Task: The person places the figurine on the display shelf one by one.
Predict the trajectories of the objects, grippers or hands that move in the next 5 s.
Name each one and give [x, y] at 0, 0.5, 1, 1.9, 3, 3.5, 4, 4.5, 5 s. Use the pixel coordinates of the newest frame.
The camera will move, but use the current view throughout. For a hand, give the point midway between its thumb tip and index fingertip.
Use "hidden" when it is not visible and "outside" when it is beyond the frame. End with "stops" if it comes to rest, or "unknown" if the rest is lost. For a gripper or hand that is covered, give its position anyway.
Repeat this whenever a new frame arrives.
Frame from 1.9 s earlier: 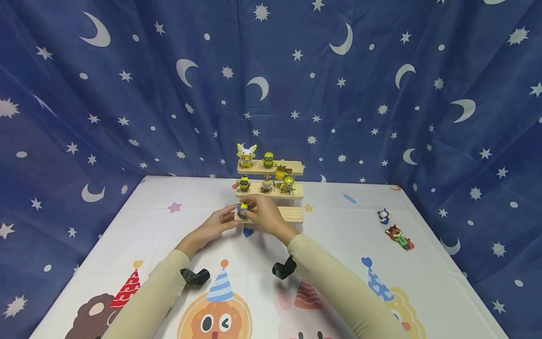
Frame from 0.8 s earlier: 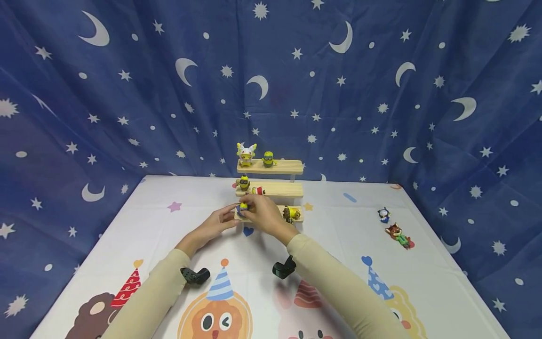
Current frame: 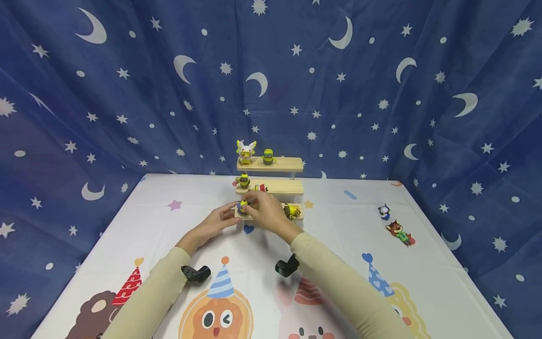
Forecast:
yellow and brown minion figurine: [292, 212] [292, 212] [292, 212] [292, 212] [292, 212] [292, 212] [292, 212] [294, 210] [301, 195]
right hand: [242, 202] [257, 188] [261, 185] [262, 176] [258, 176] [278, 182] [296, 201] [294, 209] [299, 190]

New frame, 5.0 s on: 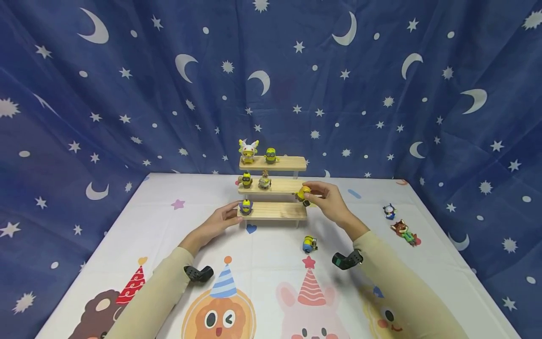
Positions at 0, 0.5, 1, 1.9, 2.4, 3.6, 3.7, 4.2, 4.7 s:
yellow and brown minion figurine: [302, 195] [297, 165] [294, 157] stops
right hand: [302, 190] [296, 159] [290, 152] [288, 153] [291, 149] [315, 211] [317, 219] [313, 236] [306, 241]

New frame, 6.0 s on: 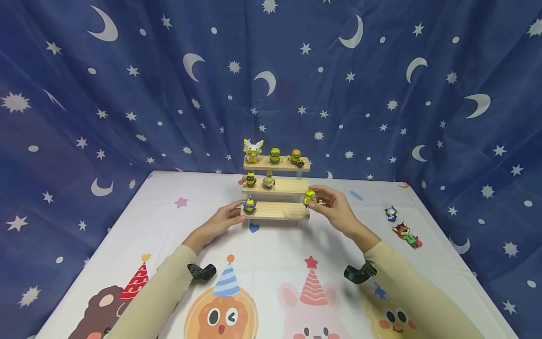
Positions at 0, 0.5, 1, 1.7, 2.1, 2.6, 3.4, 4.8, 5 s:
minion figurine in blue overalls: [310, 198] [301, 183] [295, 181] stops
right hand: [308, 197] [300, 182] [293, 179] [293, 179] [296, 180] [308, 180] [340, 195] [402, 223] [401, 226]

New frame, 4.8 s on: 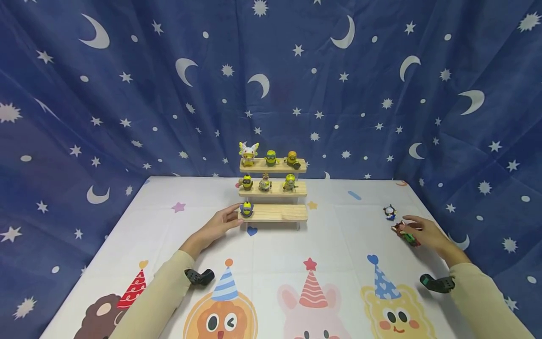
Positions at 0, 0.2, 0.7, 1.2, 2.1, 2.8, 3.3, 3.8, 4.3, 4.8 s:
fox figurine in green shirt: [405, 234] [404, 232] [402, 227] [376, 217] [334, 213] [309, 207] [290, 207] [275, 204] stops
right hand: [401, 222] [399, 225] [397, 221] [378, 211] [334, 209] [311, 205] [291, 203] [276, 201] [273, 201] [271, 199]

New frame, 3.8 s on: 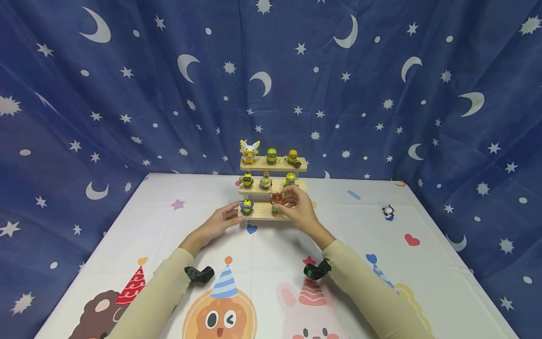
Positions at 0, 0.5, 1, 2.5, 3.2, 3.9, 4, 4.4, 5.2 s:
right hand: [276, 199] [273, 200] [271, 198] [271, 199] [271, 199] [283, 195] [287, 195] [309, 195] [356, 187]

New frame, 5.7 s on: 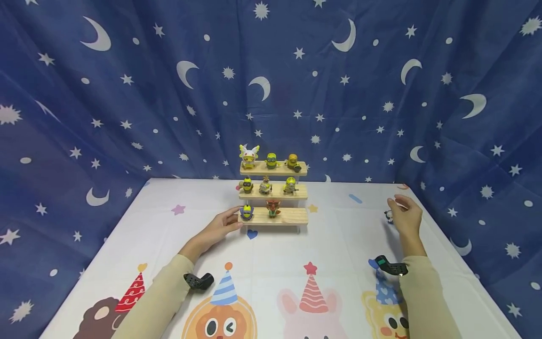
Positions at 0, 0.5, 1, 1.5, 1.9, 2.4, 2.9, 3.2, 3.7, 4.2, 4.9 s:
small blue and white figurine: [390, 217] [389, 217] [388, 220] [389, 217] [381, 202] [359, 196] [331, 201] [314, 203] [293, 210] [279, 212] [278, 213]
right hand: [391, 197] [393, 209] [388, 216] [390, 211] [382, 194] [358, 189] [328, 195] [313, 198] [291, 203] [278, 208] [276, 209]

